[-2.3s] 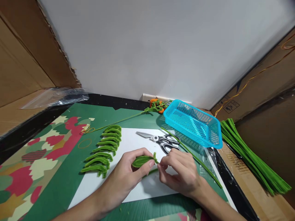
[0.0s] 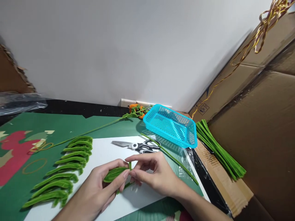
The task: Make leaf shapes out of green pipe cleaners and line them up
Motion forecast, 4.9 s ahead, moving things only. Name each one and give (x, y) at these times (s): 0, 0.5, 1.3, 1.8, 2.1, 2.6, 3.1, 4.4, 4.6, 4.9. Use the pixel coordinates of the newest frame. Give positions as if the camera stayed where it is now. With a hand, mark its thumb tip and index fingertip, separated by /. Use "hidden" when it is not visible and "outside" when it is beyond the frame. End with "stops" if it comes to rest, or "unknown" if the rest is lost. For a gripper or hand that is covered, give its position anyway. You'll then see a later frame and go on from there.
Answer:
green pipe cleaner leaf: (116, 174) (116, 175) (118, 176) (117, 177) (117, 177) (118, 176) (119, 178) (128, 182) (123, 181) (119, 180)
left hand: (137, 178)/(130, 178) (133, 172)/(128, 178) (133, 172)/(129, 178) (134, 173)/(133, 177) (133, 172)/(130, 179) (136, 175)/(132, 179) (135, 174)/(131, 183) (121, 198)/(133, 192) (129, 182)/(136, 178) (135, 178)/(131, 192)
right hand: (126, 180)/(122, 163) (126, 185)/(124, 160) (128, 183)/(126, 165) (129, 186)/(127, 170) (130, 183)/(132, 172) (136, 178)/(135, 172) (139, 177)/(135, 180) (131, 180)/(142, 184) (135, 178)/(139, 186) (139, 181)/(136, 187)

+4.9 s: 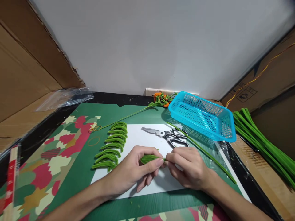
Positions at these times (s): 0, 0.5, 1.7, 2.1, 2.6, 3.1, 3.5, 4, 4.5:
green pipe cleaner leaf: (151, 159) (162, 158) (148, 159) (162, 163) (148, 159) (159, 157) (155, 152) (161, 152) (158, 155)
left hand: (166, 160)/(161, 170) (154, 164)/(167, 161) (164, 158)/(159, 161) (156, 168)/(159, 172) (162, 154)/(160, 161) (154, 160)/(156, 169) (162, 154)/(160, 166) (168, 160)/(165, 171) (168, 161)/(162, 172)
right hand: (169, 163)/(166, 167) (163, 156)/(170, 171) (168, 159)/(163, 161) (164, 162)/(166, 173) (169, 160)/(162, 162) (161, 155)/(161, 165) (170, 148)/(167, 153) (164, 145)/(159, 149) (162, 155)/(153, 150)

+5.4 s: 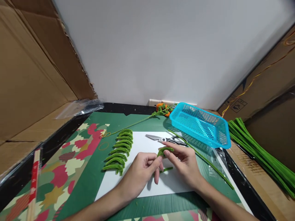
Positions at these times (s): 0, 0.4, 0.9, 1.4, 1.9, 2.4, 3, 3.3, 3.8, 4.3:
green pipe cleaner leaf: (164, 149) (164, 153) (167, 155) (169, 158) (168, 153) (166, 160) (166, 165) (164, 164) (166, 159) (163, 155)
left hand: (166, 159)/(164, 173) (167, 159)/(164, 176) (162, 153)/(154, 169) (163, 152)/(157, 166) (166, 157)/(162, 159) (169, 161)/(165, 166) (166, 167)/(165, 167) (167, 166)/(166, 170) (171, 167)/(167, 182) (171, 165)/(166, 178)
right hand: (165, 153)/(161, 144) (165, 151)/(160, 152) (163, 160)/(161, 155) (166, 158)/(162, 157) (168, 157)/(163, 148) (167, 161)/(162, 151) (166, 162)/(158, 161) (168, 163)/(160, 158) (172, 159)/(168, 155) (167, 157)/(163, 154)

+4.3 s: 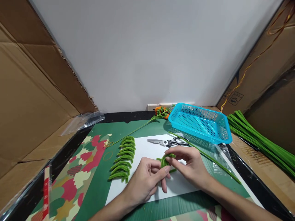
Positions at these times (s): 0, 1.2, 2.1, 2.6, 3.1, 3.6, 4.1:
left hand: (173, 166)/(170, 180) (164, 160)/(165, 164) (161, 164)/(165, 165) (162, 162)/(160, 168) (164, 159)/(163, 158) (165, 161)/(163, 163) (164, 155)/(162, 151)
right hand: (169, 160)/(165, 157) (166, 164)/(164, 164) (167, 163)/(164, 165) (166, 159)/(164, 162) (166, 158)/(162, 156) (165, 161)/(165, 160) (169, 153)/(168, 154)

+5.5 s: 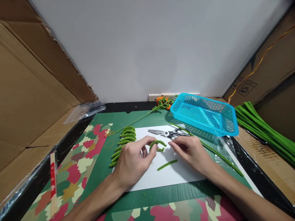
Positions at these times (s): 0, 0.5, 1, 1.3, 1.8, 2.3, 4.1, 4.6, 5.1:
green pipe cleaner leaf: (158, 142) (152, 139) (159, 145) (159, 150) (162, 147) (162, 148) (115, 174) (117, 171) (117, 171)
left hand: (157, 146)/(158, 145) (151, 141)/(152, 137) (158, 147)/(159, 149) (162, 155)/(164, 150) (163, 147)/(162, 148) (164, 150)/(162, 150) (112, 176)/(113, 169) unknown
right hand: (170, 144)/(172, 152) (164, 152)/(161, 154) (170, 154)/(162, 157) (170, 149)/(163, 151) (169, 150)/(164, 148) (169, 151)/(164, 151) (185, 142)/(177, 134) (261, 129)/(254, 129) (261, 132)/(255, 134)

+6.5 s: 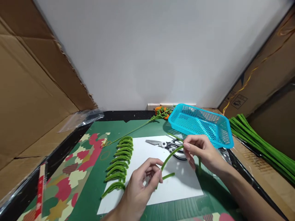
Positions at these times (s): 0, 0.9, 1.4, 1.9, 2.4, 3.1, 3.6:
short green pipe cleaner piece: (167, 176) (167, 176) (167, 176) (165, 170) (160, 170) (166, 169) (169, 175)
long green pipe cleaner: (183, 146) (191, 139) (187, 131) (190, 139) stops
left hand: (162, 169)/(163, 167) (163, 167)/(166, 164) (163, 176)/(166, 174) (160, 170)/(161, 176) (158, 169)/(165, 168) (166, 173)/(173, 181) (171, 185)/(172, 197)
right hand: (184, 146)/(186, 154) (184, 147)/(180, 147) (189, 136)/(184, 139) (177, 150)/(174, 151) (163, 172)/(163, 174) (165, 172)/(165, 179) (170, 183)/(167, 182)

